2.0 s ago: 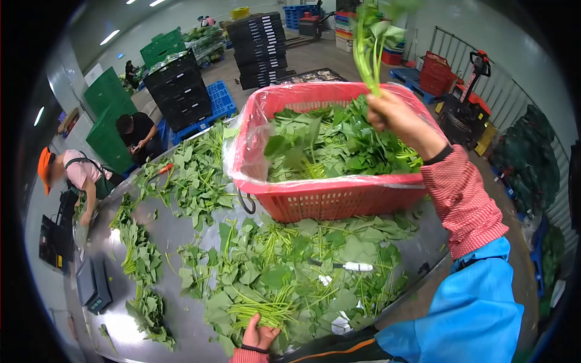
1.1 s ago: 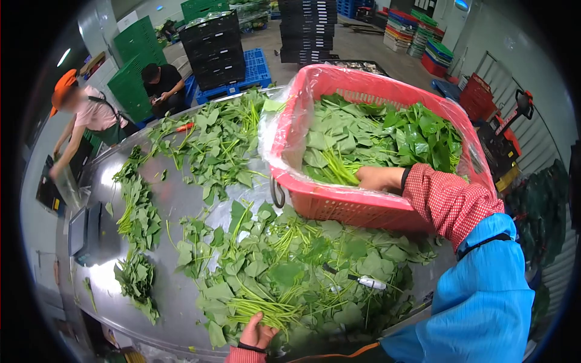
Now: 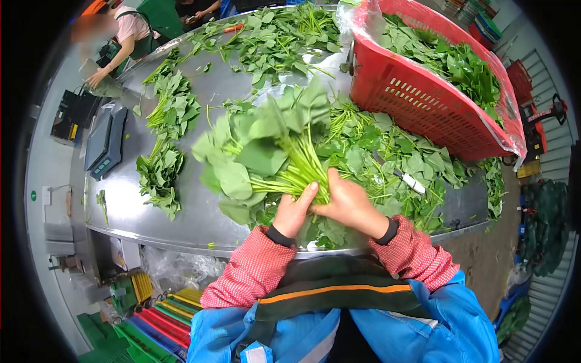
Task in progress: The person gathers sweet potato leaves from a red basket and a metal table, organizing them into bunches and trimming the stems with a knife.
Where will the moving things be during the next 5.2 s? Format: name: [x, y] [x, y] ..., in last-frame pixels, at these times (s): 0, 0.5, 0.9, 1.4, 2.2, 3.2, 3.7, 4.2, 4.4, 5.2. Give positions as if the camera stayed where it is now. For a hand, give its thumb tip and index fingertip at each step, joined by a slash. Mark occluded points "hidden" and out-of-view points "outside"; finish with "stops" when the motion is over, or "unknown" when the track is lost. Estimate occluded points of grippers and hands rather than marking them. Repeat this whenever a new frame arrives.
white-handled knife: [402, 176] [402, 176] [402, 176] [402, 176] [402, 176] [398, 172] [396, 170] [378, 164] [347, 163] [399, 173]
large bunch of sweet potato leaves: [268, 163] [330, 156] [331, 160] [329, 156] [321, 160] [320, 203] [307, 200] [289, 201] [307, 202] [309, 189]
left hand: [314, 184]/[315, 174] [314, 208]/[310, 183] [341, 240]/[326, 189] [336, 188]/[323, 184] [320, 214]/[343, 189] [332, 182]/[334, 174] [316, 185]/[318, 177] [304, 186]/[295, 169] [320, 188]/[312, 168] [316, 181]/[313, 166]
right hand: [316, 209]/[330, 180] [335, 193]/[328, 196] [335, 203]/[329, 199] [324, 210]/[327, 193] [336, 212]/[327, 194] [392, 183]/[391, 174] [402, 180]/[404, 180] [391, 174]/[392, 173] [371, 172]/[371, 172] [403, 178]/[405, 174]

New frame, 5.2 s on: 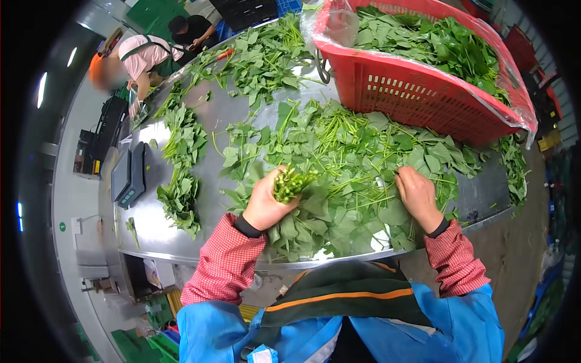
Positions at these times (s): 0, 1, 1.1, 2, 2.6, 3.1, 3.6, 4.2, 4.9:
white-handled knife: [396, 173] [413, 164] [402, 164] [415, 164] stops
large bunch of sweet potato leaves: [292, 204] [297, 201] [303, 192] [314, 177] [283, 172] [285, 175] [277, 178] [275, 185] [254, 199]
left hand: [299, 196]/[293, 182] [300, 188]/[302, 163] [308, 176]/[308, 153] [326, 220]/[309, 184] [289, 204]/[255, 168] [283, 212]/[260, 173] [282, 212]/[249, 173] [274, 224]/[269, 202] [245, 226]/[253, 213]
right hand: [398, 178]/[399, 174] [419, 176]/[421, 158] [404, 170]/[408, 144] [315, 203]/[312, 184] [317, 225]/[318, 216] [319, 177]/[327, 168] [325, 169]/[335, 155] [364, 171]/[370, 145] [357, 174]/[364, 154]

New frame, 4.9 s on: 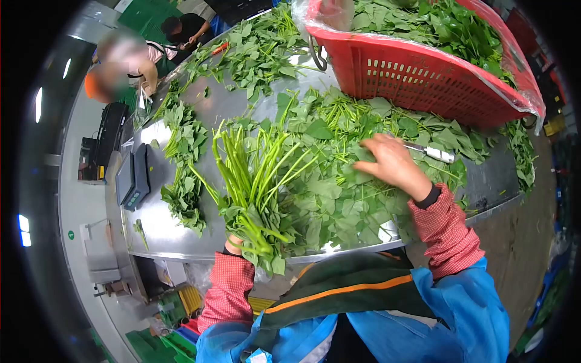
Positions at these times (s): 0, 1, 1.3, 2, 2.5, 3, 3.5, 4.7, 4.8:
large bunch of sweet potato leaves: [256, 195] [271, 201] [275, 201] [292, 197] [298, 203] [288, 204] [276, 191] [269, 182] [267, 178]
left hand: [248, 223]/[255, 209] [267, 235]/[271, 216] [277, 231]/[281, 206] [291, 237]/[297, 206] [291, 245]/[295, 204] [278, 244]/[284, 214] [278, 218]/[281, 195] [277, 207]/[278, 193] [279, 210]/[278, 197]
right hand: [360, 164]/[367, 143] [364, 127]/[366, 108] [305, 163]/[305, 157] [340, 137]/[349, 139] [308, 151]/[307, 137] [349, 91]/[353, 101] [309, 211]/[305, 159] [385, 103]/[364, 105] [373, 119]/[369, 126]

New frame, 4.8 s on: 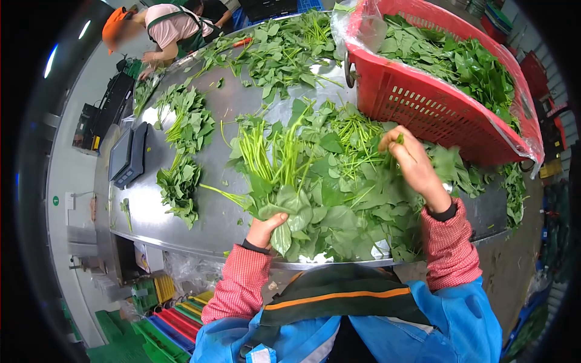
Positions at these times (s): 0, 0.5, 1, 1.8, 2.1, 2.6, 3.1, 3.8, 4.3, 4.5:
large bunch of sweet potato leaves: [277, 181] [304, 190] [303, 194] [328, 197] [329, 194] [364, 184] [354, 195] [357, 197] [359, 203] [349, 207]
left hand: [285, 215]/[284, 201] [300, 238]/[293, 203] [273, 210]/[278, 198] [307, 233]/[302, 197] [307, 232]/[305, 201] [276, 212]/[276, 194] [305, 223]/[319, 201] [317, 219]/[324, 200] [289, 180]/[273, 154] [344, 182]/[344, 162]
right hand: [395, 144]/[388, 149] [323, 147]/[320, 151] [352, 132]/[350, 136] [305, 156]/[314, 149] [327, 151]/[330, 146] [361, 138]/[365, 129] [350, 155]/[343, 153] [361, 151]/[350, 151] [357, 166]/[350, 158] [350, 173]/[345, 161]

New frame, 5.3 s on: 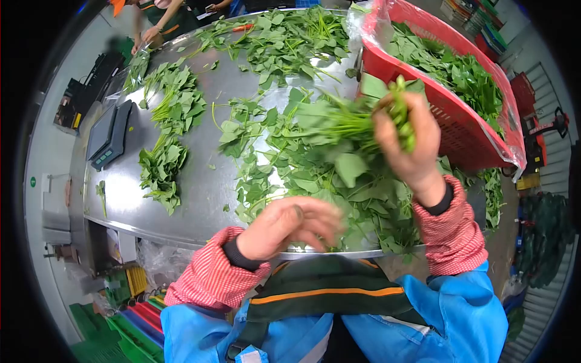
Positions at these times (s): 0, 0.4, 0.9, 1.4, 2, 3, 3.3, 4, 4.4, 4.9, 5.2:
large bunch of sweet potato leaves: [359, 127] [279, 183] [280, 187] [277, 181] [292, 183] [243, 178] [265, 180] [253, 187] [241, 191] [228, 182] [256, 165]
small cluster of leafy stems: hidden hidden hidden hidden hidden [366, 140] [289, 163] hidden hidden hidden hidden
small cluster of leafy stems: hidden hidden hidden hidden hidden hidden hidden hidden hidden [356, 108] [283, 147]
left hand: [292, 201]/[335, 209] [284, 199]/[306, 203] [305, 224]/[314, 214] [301, 214]/[305, 206] [297, 207]/[312, 208] [276, 202]/[276, 193] [297, 209]/[297, 201] [281, 202]/[286, 199] [269, 209]/[274, 204] [260, 203]/[258, 194] [295, 198]/[289, 188]
right hand: [375, 116]/[385, 99] [291, 247]/[289, 222] [307, 170]/[306, 166] [295, 198]/[303, 198] [405, 150]/[385, 147] [371, 175]/[368, 179] [305, 215]/[310, 219] [322, 209]/[326, 205] [342, 146]/[341, 143] [355, 147]/[358, 141] [320, 188]/[320, 187]

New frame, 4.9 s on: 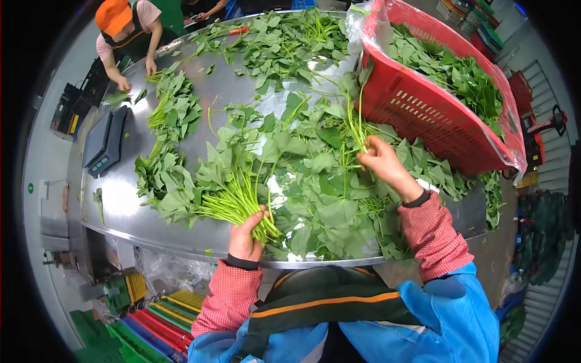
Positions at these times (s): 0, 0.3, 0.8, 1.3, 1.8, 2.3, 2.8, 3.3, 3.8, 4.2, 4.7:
large bunch of sweet potato leaves: [225, 192] [254, 175] [260, 192] [260, 189] [269, 192] [270, 192] [265, 171] [212, 180] [183, 164] [161, 114] [172, 108]
small cluster of leafy stems: [356, 113] [282, 156] hidden hidden hidden hidden hidden hidden hidden hidden hidden
single sweet potato sprig: hidden hidden hidden hidden hidden [323, 173] [359, 183] [317, 215] [224, 210] [215, 208] [209, 186]
left hand: [259, 214]/[257, 204] [295, 208]/[289, 198] [294, 216]/[296, 209] [292, 212]/[293, 206] [308, 226]/[299, 210] [301, 218]/[303, 214] [300, 218]/[294, 206] [163, 193]/[165, 171] [152, 178]/[155, 160] [133, 123]/[133, 109] [160, 133]/[153, 108]
right hand: [356, 154]/[359, 148] [321, 198]/[321, 197] [311, 221]/[298, 203] [320, 220]/[322, 213] [303, 195]/[310, 190] [316, 203]/[319, 211] [327, 207]/[321, 205] [317, 190]/[316, 192] [219, 181]/[222, 178] [212, 183]/[214, 183] [208, 173]/[211, 171]

